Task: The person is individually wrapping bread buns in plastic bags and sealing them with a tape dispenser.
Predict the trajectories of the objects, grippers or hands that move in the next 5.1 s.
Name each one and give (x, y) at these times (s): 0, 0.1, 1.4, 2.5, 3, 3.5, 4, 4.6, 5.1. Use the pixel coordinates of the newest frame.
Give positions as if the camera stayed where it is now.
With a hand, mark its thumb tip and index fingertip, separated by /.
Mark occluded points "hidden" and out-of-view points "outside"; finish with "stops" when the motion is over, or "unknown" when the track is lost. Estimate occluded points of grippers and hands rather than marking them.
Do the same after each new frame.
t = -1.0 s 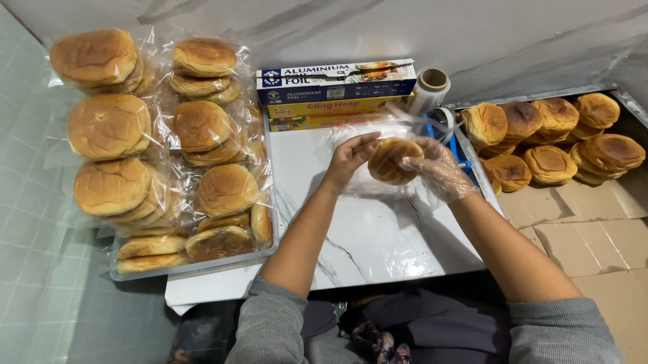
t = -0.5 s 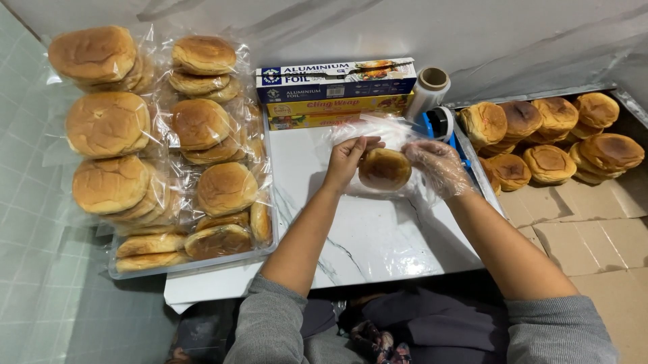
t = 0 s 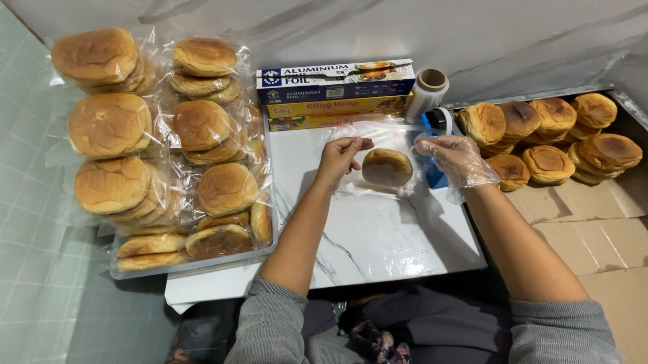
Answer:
bread bun in clear plastic bag: (387, 168) (386, 167) (382, 159) (376, 160) (395, 140) (379, 158) (386, 173) (375, 145) (351, 138)
left hand: (361, 137)/(366, 138) (358, 135)/(368, 137) (362, 146)/(362, 148) (353, 158)/(351, 145) (366, 149)/(353, 135) (377, 153)/(376, 141) (387, 166)/(388, 149) (373, 151)/(362, 128) (352, 138)/(335, 128)
right hand: (409, 142)/(413, 137) (418, 142)/(416, 137) (419, 151)/(418, 149) (379, 187)/(374, 164) (392, 154)/(394, 142) (388, 157)/(384, 150) (400, 146)/(405, 145) (397, 168)/(399, 150) (394, 178)/(392, 169)

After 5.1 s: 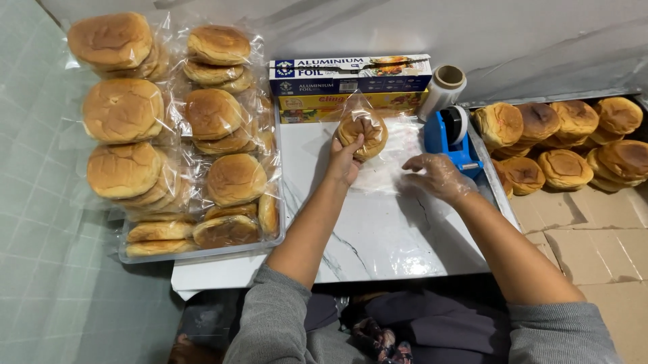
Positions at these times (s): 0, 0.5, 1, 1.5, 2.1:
bread bun in clear plastic bag: (362, 134) (364, 139) (224, 176) stops
left hand: (363, 135)/(347, 123) (360, 132)/(353, 130) (219, 184)/(181, 187) (228, 188)/(183, 188) (245, 193)/(203, 168)
right hand: (405, 177)/(403, 168) (401, 186)/(399, 178) (401, 187)/(399, 181) stops

